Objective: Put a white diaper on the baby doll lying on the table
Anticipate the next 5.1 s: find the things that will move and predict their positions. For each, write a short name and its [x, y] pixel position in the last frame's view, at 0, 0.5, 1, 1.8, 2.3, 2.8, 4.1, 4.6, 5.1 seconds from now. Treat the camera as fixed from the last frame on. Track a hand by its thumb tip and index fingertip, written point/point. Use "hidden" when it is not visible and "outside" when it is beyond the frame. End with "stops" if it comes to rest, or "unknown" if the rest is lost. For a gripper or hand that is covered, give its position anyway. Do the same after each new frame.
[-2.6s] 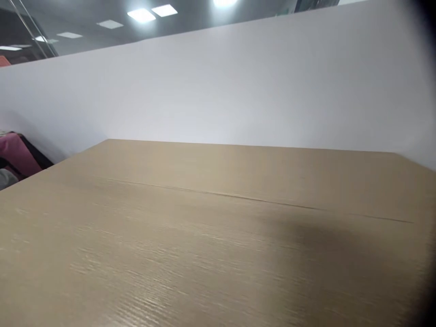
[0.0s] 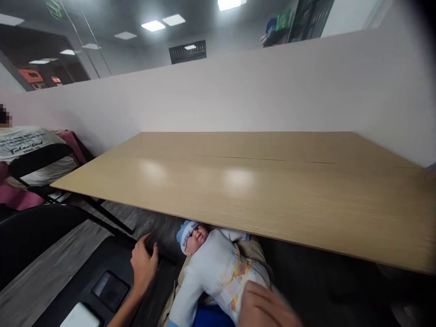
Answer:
left hand: [156, 240]/[152, 233] [144, 273]/[134, 268] unknown

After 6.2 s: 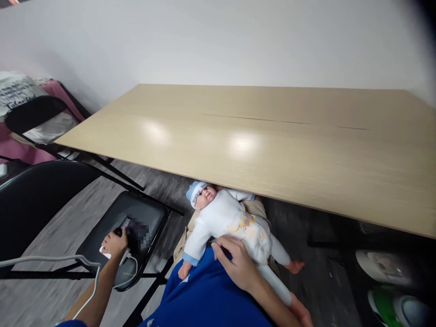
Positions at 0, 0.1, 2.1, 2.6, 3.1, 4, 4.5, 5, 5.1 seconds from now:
baby doll in white outfit: [234, 224] [234, 224] [229, 230] [227, 225] [223, 224] [217, 231] [214, 241] [247, 241] [261, 236]
white diaper with orange print: [254, 238] [254, 238] [286, 279] [270, 253] [258, 233] [251, 227] stops
left hand: [125, 225]/[119, 228] [130, 222]/[125, 224] [269, 251]/[272, 232] [265, 251]/[272, 234] [254, 245]/[267, 231] [251, 261]/[253, 249] [248, 284]/[257, 270] [209, 246]/[216, 228] [211, 222]/[208, 197]
right hand: [215, 243]/[220, 258] [227, 237]/[231, 251] [271, 262]/[284, 275] unknown

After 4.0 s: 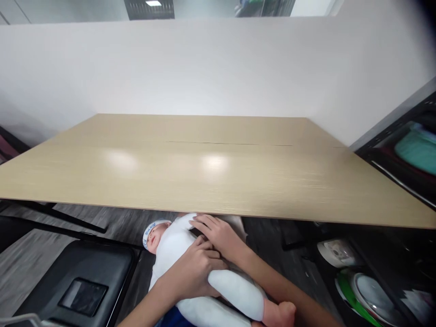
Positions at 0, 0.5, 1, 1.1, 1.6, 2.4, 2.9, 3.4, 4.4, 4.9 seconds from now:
baby doll in white outfit: [187, 265] [184, 279] [205, 275] [218, 265] [229, 207] [224, 183] [217, 148] [219, 137] [216, 132] [216, 132]
white diaper with orange print: [233, 232] [233, 232] [233, 232] [233, 232] [233, 232] [233, 232] [233, 232] [233, 232] [233, 232] [230, 244]
left hand: [225, 290]/[225, 275] [224, 322]/[231, 299] [170, 293]/[174, 268] [172, 261]/[163, 234] [197, 189]/[195, 178] [194, 173]/[185, 170] [197, 143]/[189, 142] [194, 137]/[189, 132] [207, 215]/[208, 213] [227, 231]/[223, 237]
right hand: [203, 233]/[191, 223] [183, 236]/[177, 233] [226, 228]/[214, 202] [240, 211]/[237, 190] [258, 189]/[253, 177] [250, 173]/[253, 171] [241, 147]/[242, 140] [242, 137]/[244, 134] unknown

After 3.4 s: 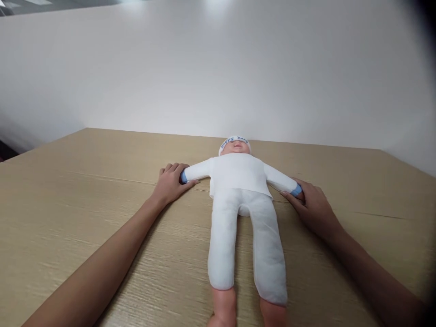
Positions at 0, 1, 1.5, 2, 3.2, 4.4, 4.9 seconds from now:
baby doll in white outfit: [240, 184] [240, 191] [240, 191] [240, 191] [240, 191] [245, 205] [230, 185]

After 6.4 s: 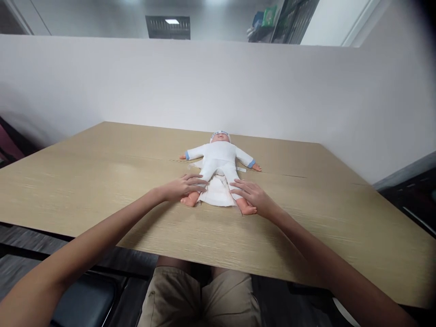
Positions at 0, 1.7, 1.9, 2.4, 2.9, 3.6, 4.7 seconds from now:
baby doll in white outfit: [219, 160] [220, 163] [221, 169] stops
white diaper with orange print: [218, 188] [220, 164] [220, 171] [223, 177] [222, 178] [219, 175] [215, 172]
left hand: [186, 195]/[206, 191] [216, 150]/[215, 155] [214, 156]/[211, 165] [233, 164]/[233, 161] [237, 177]/[235, 166] [238, 178]/[235, 165] [197, 169]/[195, 167]
right hand: [244, 196]/[230, 193] [232, 157]/[230, 160] [232, 166]/[231, 171] [245, 183]/[249, 185] [246, 179]/[252, 188] [234, 163]/[240, 171] [228, 169]/[225, 162]

